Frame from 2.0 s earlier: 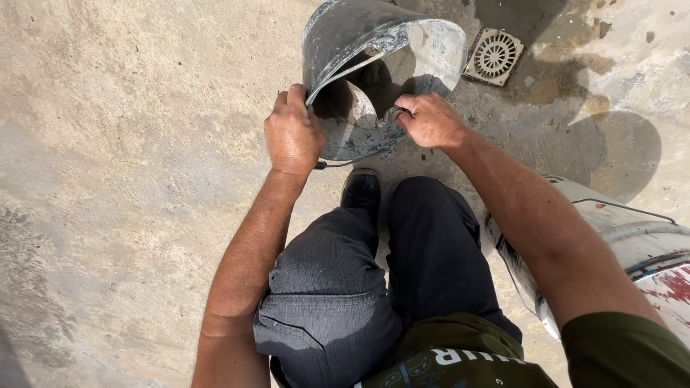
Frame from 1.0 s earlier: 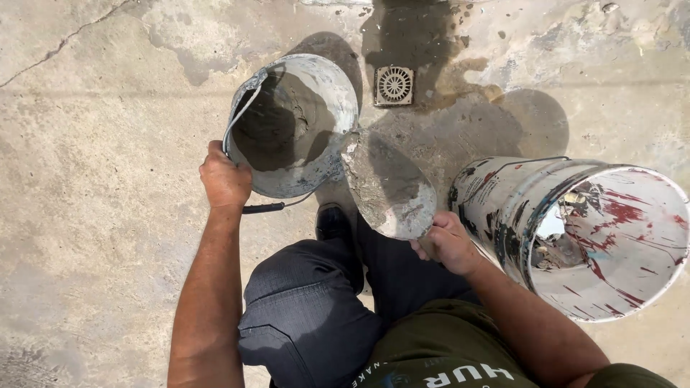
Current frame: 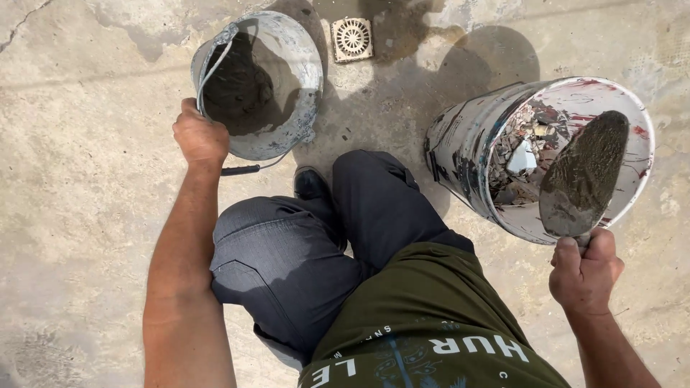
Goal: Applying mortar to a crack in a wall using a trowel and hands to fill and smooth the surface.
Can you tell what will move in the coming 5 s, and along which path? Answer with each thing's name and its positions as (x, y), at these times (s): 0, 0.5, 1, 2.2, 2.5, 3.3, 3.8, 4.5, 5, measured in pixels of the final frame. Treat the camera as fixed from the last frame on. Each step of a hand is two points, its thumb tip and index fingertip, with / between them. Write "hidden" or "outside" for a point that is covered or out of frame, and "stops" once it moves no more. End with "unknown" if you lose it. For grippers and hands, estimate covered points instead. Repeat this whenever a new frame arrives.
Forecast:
small grey mortar bucket: (258, 86) (254, 83) (246, 73) (241, 82) (232, 83) (179, 78) stops
metal masonry trowel: (579, 188) (283, 91) (266, 69) (249, 116) (235, 110) outside outside outside outside
left hand: (198, 131)/(193, 116) (194, 114)/(192, 88) (208, 113)/(204, 89) (197, 133)/(180, 107) (173, 131)/(161, 106) unknown
right hand: (559, 235)/(563, 236) (323, 96)/(327, 84) (299, 60)/(304, 50) (269, 126)/(278, 124) (264, 120)/(274, 120) (320, 27)/(324, 37) outside outside outside

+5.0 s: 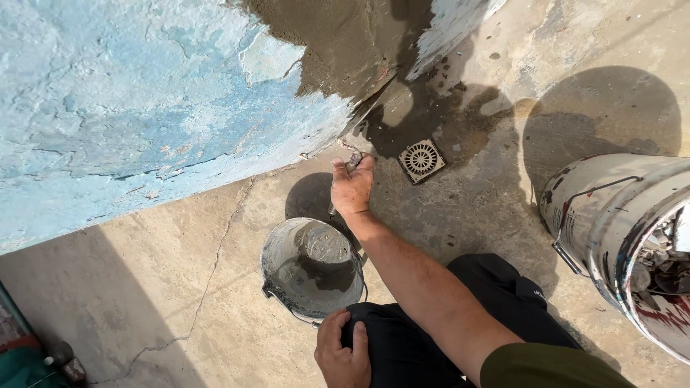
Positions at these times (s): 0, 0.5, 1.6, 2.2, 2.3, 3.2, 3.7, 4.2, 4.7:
metal masonry trowel: (359, 115) (343, 108) (361, 145) (362, 121) (361, 117) (387, 85) (386, 81) (371, 78) (360, 72)
left hand: (356, 323)/(348, 316) (354, 315)/(347, 309) (362, 318)/(354, 312) (362, 317)/(352, 310) (361, 316)/(352, 309) (347, 302)/(347, 301) stops
right hand: (337, 160)/(352, 164) (312, 158)/(332, 161) (352, 190)/(357, 185) (351, 159)/(348, 156) (348, 157)/(343, 154) (392, 120)/(387, 112) (368, 135)/(365, 129) (338, 148)/(348, 147) (319, 153)/(334, 160)

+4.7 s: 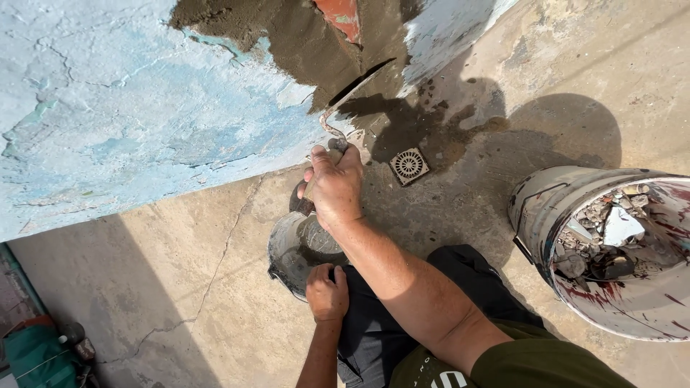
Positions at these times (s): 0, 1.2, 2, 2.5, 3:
metal masonry trowel: (346, 95) (268, 102) (276, 203) (383, 231) (441, 308)
left hand: (336, 269)/(334, 269) (342, 297)/(321, 282) (342, 289)/(324, 279) (370, 324)/(346, 310) outside
right hand: (316, 149)/(327, 154) (215, 178)/(255, 154) (302, 263)/(307, 234) (419, 263)/(421, 268) (474, 339)/(483, 335)

